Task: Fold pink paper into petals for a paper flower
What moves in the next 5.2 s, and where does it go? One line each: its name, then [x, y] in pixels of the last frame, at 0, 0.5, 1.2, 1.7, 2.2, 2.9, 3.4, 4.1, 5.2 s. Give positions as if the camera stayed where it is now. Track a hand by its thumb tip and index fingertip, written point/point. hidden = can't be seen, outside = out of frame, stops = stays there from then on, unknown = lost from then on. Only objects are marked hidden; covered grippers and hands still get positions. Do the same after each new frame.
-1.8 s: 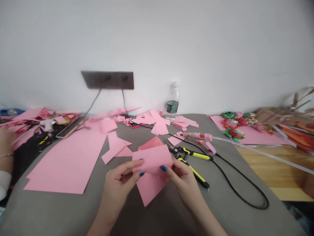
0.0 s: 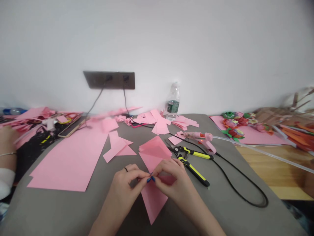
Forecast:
pink paper sheet: [154, 197] [152, 194] [156, 210] [182, 200] [162, 185] [164, 211] [165, 217] [161, 208] [166, 199]
left hand: [146, 176]/[151, 181] [140, 173]/[142, 181] [146, 184]/[142, 193] [132, 171]/[130, 184] [146, 173]/[142, 184] [155, 176]/[146, 188] [155, 185]/[146, 200] [147, 171]/[143, 184] [143, 172]/[142, 174]
right hand: [159, 176]/[155, 179] [180, 164]/[178, 165] [156, 179]/[157, 188] [181, 167]/[183, 177] [166, 164]/[172, 169] [158, 183]/[159, 190] [153, 187]/[156, 197] [155, 174]/[159, 187] [162, 168]/[173, 179]

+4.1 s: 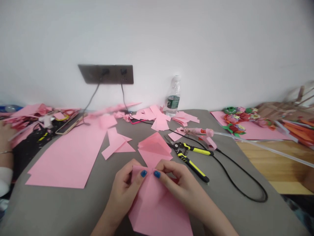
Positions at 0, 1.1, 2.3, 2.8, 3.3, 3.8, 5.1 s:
pink paper sheet: [159, 205] [164, 196] [161, 170] [175, 162] [163, 161] [160, 161] [158, 160]
pink paper strip: hidden [137, 179] [137, 168] [121, 166] [117, 157] [127, 158] [157, 124]
left hand: [145, 169]/[141, 181] [141, 169]/[140, 171] [142, 167]/[141, 175] [128, 163]/[127, 175] [120, 156]/[120, 167] [131, 161]/[131, 165] [110, 148]/[111, 148]
right hand: [154, 171]/[158, 184] [161, 165]/[172, 176] [165, 156]/[168, 167] [177, 151]/[179, 162] [170, 156]/[169, 156] [172, 158]/[170, 161] [151, 125]/[149, 115]

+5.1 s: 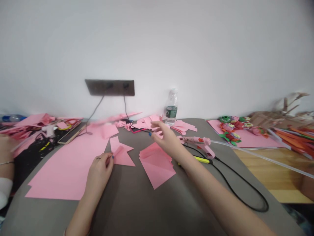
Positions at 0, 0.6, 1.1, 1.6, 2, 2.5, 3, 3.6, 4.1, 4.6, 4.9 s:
pink paper sheet: [122, 157] [142, 179] [155, 178] [154, 175] [159, 187] [160, 186] [160, 206] [147, 204] [163, 198] [169, 202] [174, 206]
left hand: [112, 157]/[114, 157] [129, 166]/[128, 159] [145, 175]/[146, 174] [144, 187]/[150, 174] [144, 186]/[150, 176] [144, 176]/[145, 170] [146, 180]/[148, 182] [128, 176]/[128, 180] [141, 180]/[142, 185] [141, 182]/[140, 191] [132, 178]/[135, 183]
right hand: [152, 134]/[150, 125] [146, 174]/[156, 179] [158, 170]/[158, 174] [159, 170]/[163, 177] [164, 165]/[164, 173] [162, 171]/[159, 173] [156, 178]/[155, 184] [183, 169]/[181, 170] [164, 170]/[167, 166] [167, 170]/[170, 167] [172, 172]/[182, 169]

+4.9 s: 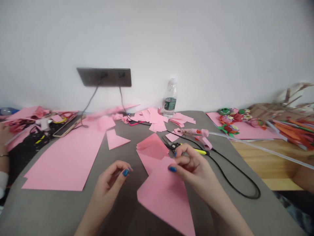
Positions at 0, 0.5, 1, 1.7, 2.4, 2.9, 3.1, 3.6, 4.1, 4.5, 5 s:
pink paper sheet: [167, 197] [162, 210] [166, 217] [161, 208] [157, 184] [157, 181] [155, 180] [155, 182] [158, 189] [159, 183] [162, 187]
left hand: [127, 169]/[130, 175] [147, 171]/[140, 183] [153, 188]/[144, 200] [146, 172]/[141, 183] [135, 166]/[135, 170] [137, 166]/[138, 168] [136, 168]/[137, 174] [134, 170]/[137, 176] [134, 171]/[133, 181] [138, 172]/[139, 175] [136, 172]/[139, 178]
right hand: [167, 163]/[177, 160] [152, 183]/[156, 187] [153, 189]/[154, 200] [154, 172]/[155, 184] [160, 161]/[158, 152] [166, 154]/[165, 166] [166, 156]/[165, 166] [164, 163]/[158, 169] [161, 167]/[167, 177] [162, 167]/[161, 172] [164, 161]/[165, 175]

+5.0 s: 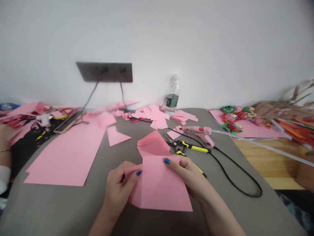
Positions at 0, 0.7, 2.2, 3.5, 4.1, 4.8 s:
pink paper sheet: [163, 184] [163, 183] [169, 175] [155, 163] stops
pink paper strip: hidden [134, 181] [133, 203] [125, 162] [154, 110] [158, 114]
left hand: [137, 168]/[139, 175] [138, 169]/[138, 174] [141, 184]/[136, 186] [128, 162]/[128, 170] [120, 145]/[117, 133] [114, 140]/[116, 138]
right hand: [165, 159]/[165, 172] [164, 158]/[167, 173] [171, 152]/[171, 164] [167, 153]/[168, 149] [155, 114]/[156, 112] [158, 142]/[153, 133]

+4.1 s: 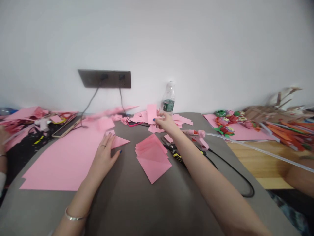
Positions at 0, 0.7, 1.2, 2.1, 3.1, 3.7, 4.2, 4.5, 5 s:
pink paper sheet: [117, 141] [114, 140] [127, 158] [144, 167] [150, 181] [151, 168] [152, 194] [144, 185] [151, 187]
left hand: [118, 149]/[116, 137] [113, 144]/[115, 142] [132, 163]/[128, 164] [126, 161]/[129, 158] [132, 166]/[140, 161] [139, 166]/[142, 165] [144, 172]/[150, 174] [138, 172]/[147, 174] [136, 168]/[142, 167]
right hand: [153, 118]/[153, 116] [156, 145]/[151, 137] [139, 167]/[143, 147] [156, 156]/[151, 158] [157, 162]/[153, 167] [158, 161]/[167, 168] [153, 171]/[151, 176] [161, 173]/[158, 175] [156, 165]/[155, 167]

